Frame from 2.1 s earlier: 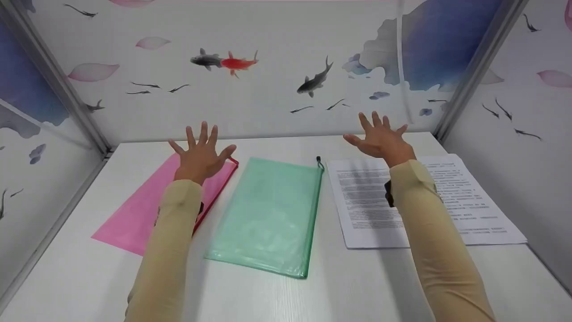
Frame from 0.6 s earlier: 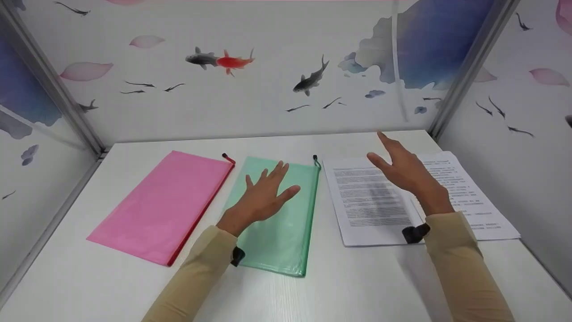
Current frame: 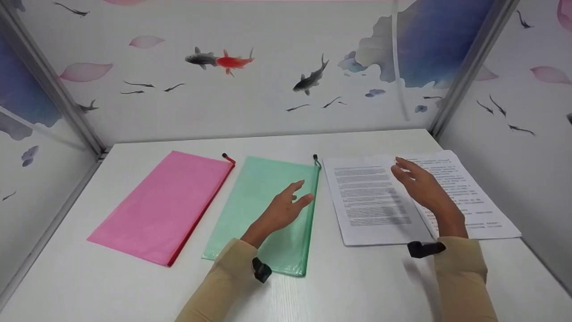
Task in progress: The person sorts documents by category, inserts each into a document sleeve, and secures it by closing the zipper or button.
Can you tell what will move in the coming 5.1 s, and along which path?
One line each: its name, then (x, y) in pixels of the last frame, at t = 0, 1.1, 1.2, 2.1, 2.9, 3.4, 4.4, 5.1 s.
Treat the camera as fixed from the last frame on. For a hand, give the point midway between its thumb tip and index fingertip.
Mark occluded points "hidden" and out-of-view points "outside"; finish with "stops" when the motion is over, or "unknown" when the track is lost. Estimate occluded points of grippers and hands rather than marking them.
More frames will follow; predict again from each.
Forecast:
white document with dense small-print paragraphs: (372, 199) (372, 199) (372, 199) (372, 197) (362, 183) (360, 173) (374, 180) (381, 176)
left hand: (313, 189) (331, 202) (333, 202) (350, 208) (335, 192) (327, 186) (331, 194) (323, 202)
right hand: (397, 165) (417, 190) (416, 191) (413, 195) (406, 183) (401, 177) (411, 174) (418, 173)

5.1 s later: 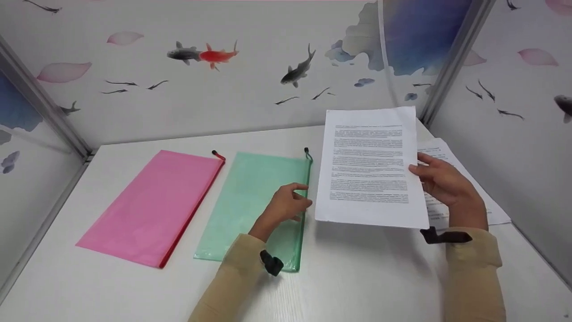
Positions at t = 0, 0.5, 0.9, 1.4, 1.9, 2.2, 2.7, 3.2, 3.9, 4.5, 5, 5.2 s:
green zipper document sleeve: (256, 207) (256, 207) (256, 207) (256, 207) (256, 207) (255, 206) (248, 197) (239, 182) (245, 192) stops
white document with dense small-print paragraphs: (371, 166) (374, 165) (375, 165) (372, 167) (371, 168) (369, 167) (366, 165) (355, 160) (339, 174) (335, 178) (332, 173) (330, 175)
left hand: (314, 195) (307, 197) (305, 204) (301, 212) (303, 206) (301, 206) (296, 194) (286, 179) (277, 172) (280, 173) stops
right hand: (408, 162) (412, 162) (412, 161) (411, 161) (409, 162) (406, 162) (406, 158) (395, 154) (378, 161) (371, 165) stops

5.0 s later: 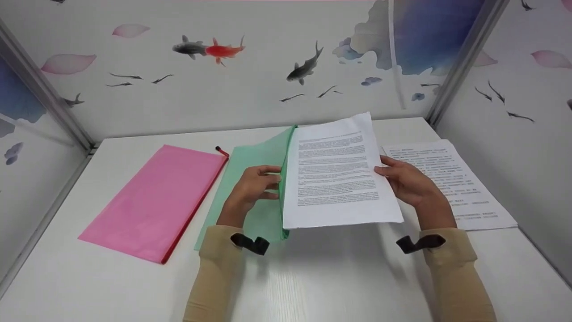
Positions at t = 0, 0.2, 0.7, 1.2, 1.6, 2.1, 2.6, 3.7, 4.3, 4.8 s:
white document with dense small-print paragraphs: (337, 174) (336, 175) (339, 174) (328, 178) (311, 179) (303, 181) (296, 182) (281, 186) (271, 187) (264, 189)
right hand: (374, 164) (373, 164) (376, 160) (367, 159) (355, 163) (350, 167) (343, 170) (315, 174) (303, 175) (297, 178)

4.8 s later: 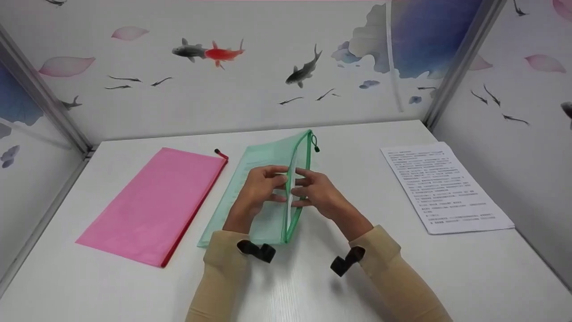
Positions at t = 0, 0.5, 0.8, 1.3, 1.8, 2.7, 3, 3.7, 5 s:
left hand: (292, 174) (292, 175) (293, 175) (291, 173) (290, 173) (289, 173) (290, 175) (296, 193) (324, 171)
right hand: (297, 180) (295, 181) (297, 182) (311, 163) (312, 134) (314, 124) (313, 129) (312, 139) (313, 140)

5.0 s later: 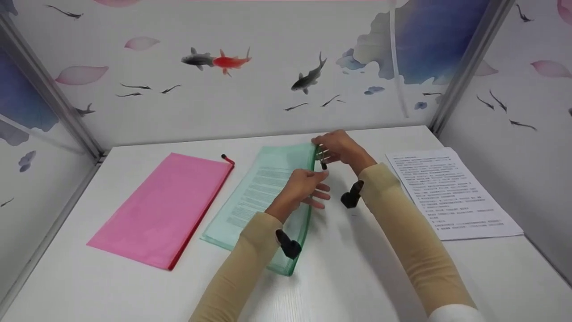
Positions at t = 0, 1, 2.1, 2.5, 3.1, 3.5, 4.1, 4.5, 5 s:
green zipper document sleeve: (268, 202) (267, 202) (272, 198) (274, 197) (276, 194) (278, 193) (285, 189) (291, 188) (291, 190)
white document with dense small-print paragraphs: (265, 202) (264, 201) (271, 198) (273, 196) (274, 194) (276, 193) (282, 188) (288, 187) (289, 190)
left hand: (329, 176) (327, 168) (322, 201) (320, 217) (313, 237) (305, 248) (299, 271) (301, 290) (303, 288)
right hand: (318, 145) (317, 145) (324, 141) (327, 139) (329, 136) (329, 135) (339, 129) (345, 128) (345, 131)

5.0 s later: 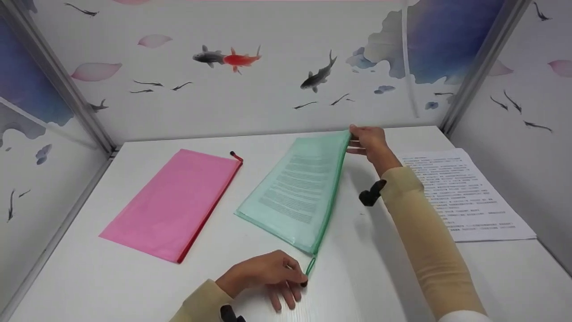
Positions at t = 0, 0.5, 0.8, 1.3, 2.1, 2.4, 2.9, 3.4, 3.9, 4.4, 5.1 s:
left hand: (309, 285) (304, 270) (291, 257) (262, 228) (218, 204) (211, 202) (214, 208) (212, 210) (212, 212) (211, 209) (210, 188)
right hand: (354, 130) (360, 147) (368, 149) (391, 157) (434, 181) (463, 184) (490, 197) (494, 206) (495, 210) (496, 210) (505, 201)

